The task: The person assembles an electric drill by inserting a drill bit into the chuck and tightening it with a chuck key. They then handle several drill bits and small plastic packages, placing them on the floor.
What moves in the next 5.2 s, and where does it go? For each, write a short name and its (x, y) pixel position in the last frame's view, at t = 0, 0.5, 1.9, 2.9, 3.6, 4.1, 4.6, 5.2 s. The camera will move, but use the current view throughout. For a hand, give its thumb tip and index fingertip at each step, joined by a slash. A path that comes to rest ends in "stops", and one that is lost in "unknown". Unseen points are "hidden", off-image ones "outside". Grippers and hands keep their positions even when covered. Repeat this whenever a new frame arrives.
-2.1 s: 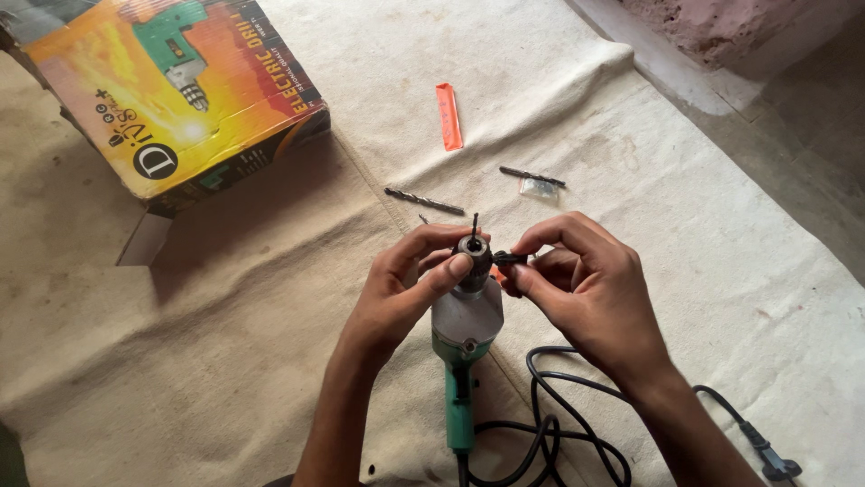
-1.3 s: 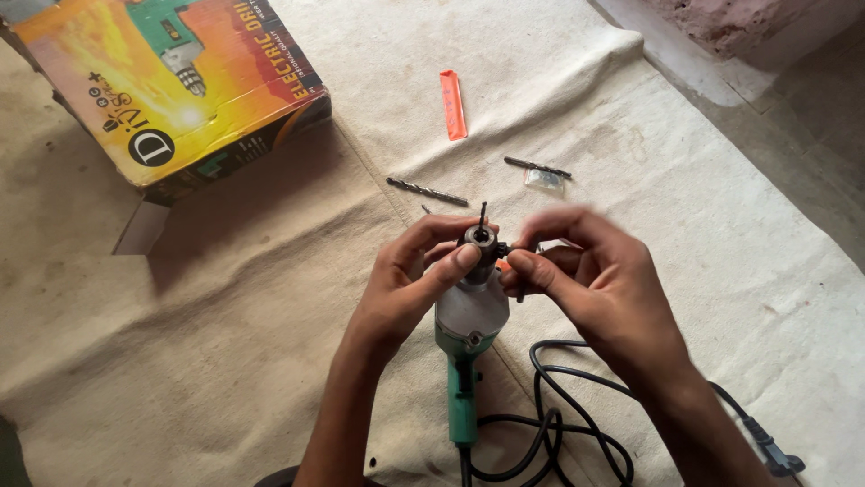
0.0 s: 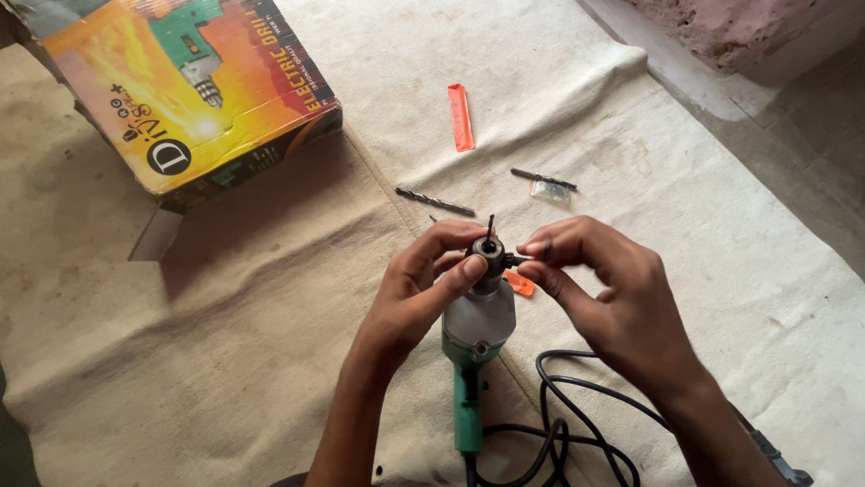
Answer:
black chuck key: (524, 258) (530, 269) (538, 270) (523, 265) (534, 273) (524, 263) stops
small thin drill bit: (489, 229) (489, 232) (499, 233) (499, 233) (496, 234) (485, 226) (507, 239) (515, 236)
left hand: (479, 266)/(487, 242) (480, 268)/(489, 244) (486, 271)/(494, 243) (488, 272)/(494, 245) (485, 272)/(494, 245) (480, 268)/(484, 233) (497, 274)/(505, 243) (500, 278)/(509, 246)
right hand: (527, 276)/(530, 259) (561, 242)/(551, 255) (566, 245)/(547, 321) (526, 271)/(532, 273) (547, 256)/(543, 316) (532, 275)/(522, 243) (535, 259)/(541, 212) (541, 278)/(500, 241)

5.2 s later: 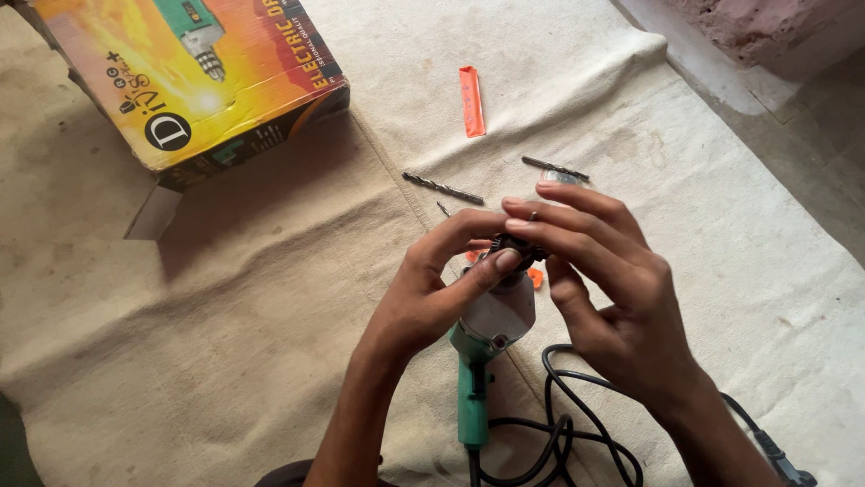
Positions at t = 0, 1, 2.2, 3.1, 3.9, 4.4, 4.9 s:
green corded electric drill: (485, 338) (482, 337) (485, 340) (483, 334) (486, 338) (488, 334) (445, 303)
black chuck key: (539, 253) (539, 251) (556, 259) (553, 251) (556, 265) (554, 259) (581, 243)
small thin drill bit: (531, 218) (543, 206) (644, 145) (505, 172) stops
left hand: (511, 262)/(522, 228) (502, 261)/(483, 180) (510, 268)/(495, 195) (500, 258)/(511, 218) (502, 265)/(513, 228) (494, 259)/(507, 221) (363, 219)/(381, 203)
right hand: (555, 263)/(515, 223) (510, 291)/(508, 214) (695, 202)/(609, 163) (557, 277)/(559, 245) (597, 233)/(555, 321) (542, 263)/(535, 268) (560, 247)/(546, 272)

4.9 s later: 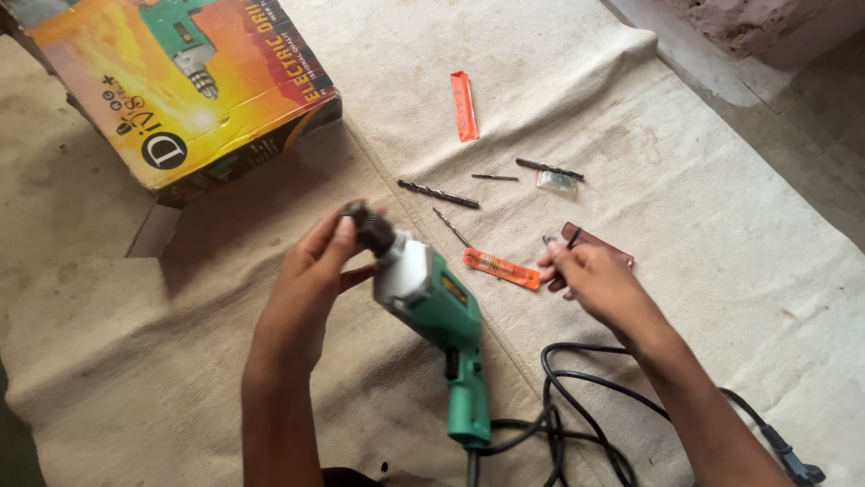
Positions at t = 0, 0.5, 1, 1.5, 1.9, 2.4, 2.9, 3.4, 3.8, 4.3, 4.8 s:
green corded electric drill: (435, 308) (407, 309) (409, 317) stops
black chuck key: (569, 243) (488, 292) (467, 279) stops
small thin drill bit: (495, 177) (495, 177) (495, 177) (495, 177) (495, 177) (492, 185) (510, 196) (560, 225) (578, 222) (573, 213) (571, 220)
orange plastic sleeve with printed label: (503, 269) (503, 269) (504, 256) (503, 249) (419, 251) (388, 269) (365, 289) (455, 288) (498, 282) (499, 279) (505, 290)
left hand: (352, 229)/(370, 213) (323, 215)/(335, 239) (348, 208)/(304, 202) (473, 237)/(484, 231) (432, 219)/(440, 217) (423, 215)/(437, 214) (401, 203)/(444, 205) (428, 202)/(453, 179) (442, 208)/(474, 180) (450, 209)/(481, 185) (457, 213)/(490, 191)
right hand: (551, 248)/(539, 273) (505, 291)/(502, 297) (512, 280)/(519, 277) (512, 279)/(501, 279) (502, 192)/(499, 179) (489, 194)/(500, 184) (513, 228)/(504, 194) (622, 220)/(597, 199) (609, 215)/(582, 202) (619, 207)/(594, 197) (605, 214)/(580, 205)

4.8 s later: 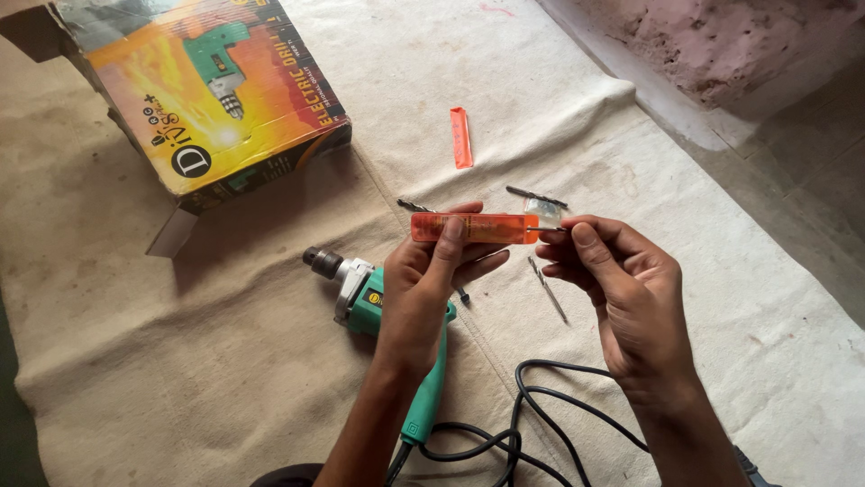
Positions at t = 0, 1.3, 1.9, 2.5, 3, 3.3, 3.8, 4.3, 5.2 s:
orange plastic sleeve with printed label: (474, 229) (478, 230) (472, 230) (487, 235) (502, 241) (501, 243) (492, 241) (494, 245) (491, 248)
left hand: (454, 224)/(483, 208) (452, 225)/(484, 211) (451, 224)/(481, 210) (471, 233)/(496, 217) (491, 240)/(516, 224) (491, 240)/(517, 224) (487, 241)/(514, 227) (493, 247)/(517, 231) (504, 259)/(530, 242)
right hand: (582, 232)/(561, 224) (605, 227)/(585, 225) (590, 231)/(570, 236) (570, 240)/(555, 233) (561, 248)/(567, 241) (559, 252)/(555, 240) (541, 258)/(536, 245) (546, 256)/(546, 249) (539, 269)/(544, 268)

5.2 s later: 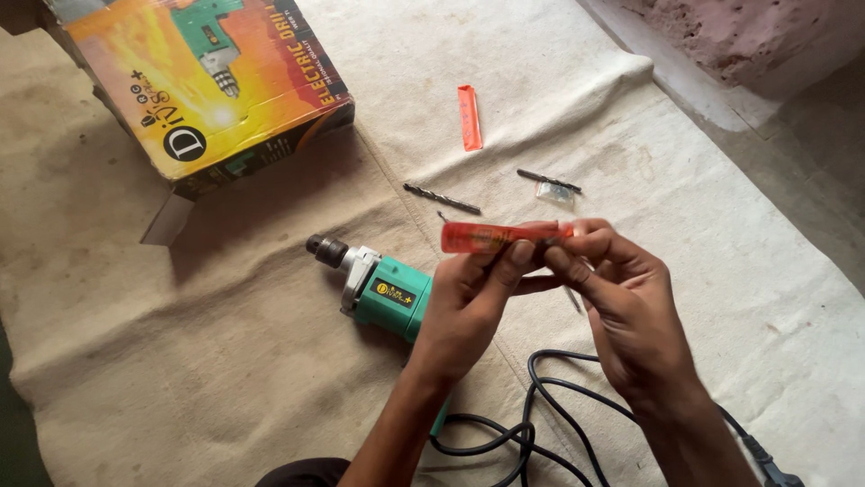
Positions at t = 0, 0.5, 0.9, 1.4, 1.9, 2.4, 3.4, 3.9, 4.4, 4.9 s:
orange plastic sleeve with printed label: (507, 238) (530, 248) (537, 247) (502, 235) (506, 245) (496, 243) (502, 246) (506, 244) (508, 249) (607, 210)
left hand: (522, 250)/(548, 231) (539, 256)/(559, 232) (550, 266)/(552, 206) (478, 232)/(529, 242) (503, 241)/(538, 250) (502, 246)/(526, 248) (506, 247)/(526, 244) (514, 248)/(536, 246) (526, 259)/(542, 257) (453, 234)/(518, 244)
right hand: (558, 260)/(562, 260) (569, 248)/(590, 220) (557, 249)/(553, 228) (581, 237)/(563, 229) (569, 248)/(559, 241) (579, 240)/(550, 235) (550, 275)/(533, 269) (546, 274)/(533, 275) (546, 274)/(536, 275) (618, 256)/(601, 256)

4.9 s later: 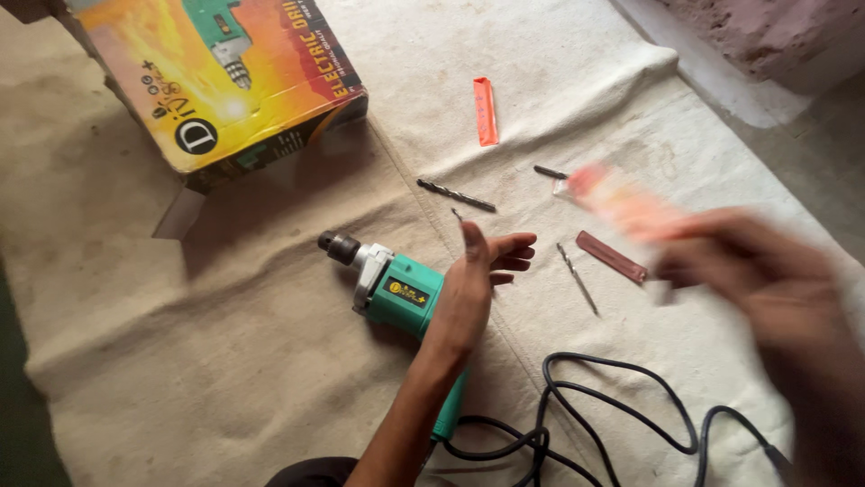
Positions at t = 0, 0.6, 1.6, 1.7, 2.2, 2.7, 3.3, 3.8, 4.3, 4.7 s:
orange plastic sleeve with printed label: (626, 207) (572, 231) (528, 254) (526, 259) (615, 270) (744, 286) (709, 222) (671, 217) (640, 213) (540, 267)
left hand: (469, 229)/(533, 241) (445, 214)/(507, 237) (489, 231)/(500, 229) (493, 233)/(506, 234) (424, 210)/(491, 227) (416, 208)/(486, 224) (426, 208)/(484, 225) (456, 216)/(485, 230) (458, 219)/(484, 231) (460, 224)/(483, 234)
right hand: (637, 254)/(619, 254) (603, 244)/(589, 251) (552, 271)/(539, 277) (553, 275)/(541, 284) (815, 263)/(786, 280) (660, 261)/(671, 299) (608, 236)/(602, 279) (580, 245)/(587, 282) (598, 239)/(584, 260) (582, 249)/(573, 274)

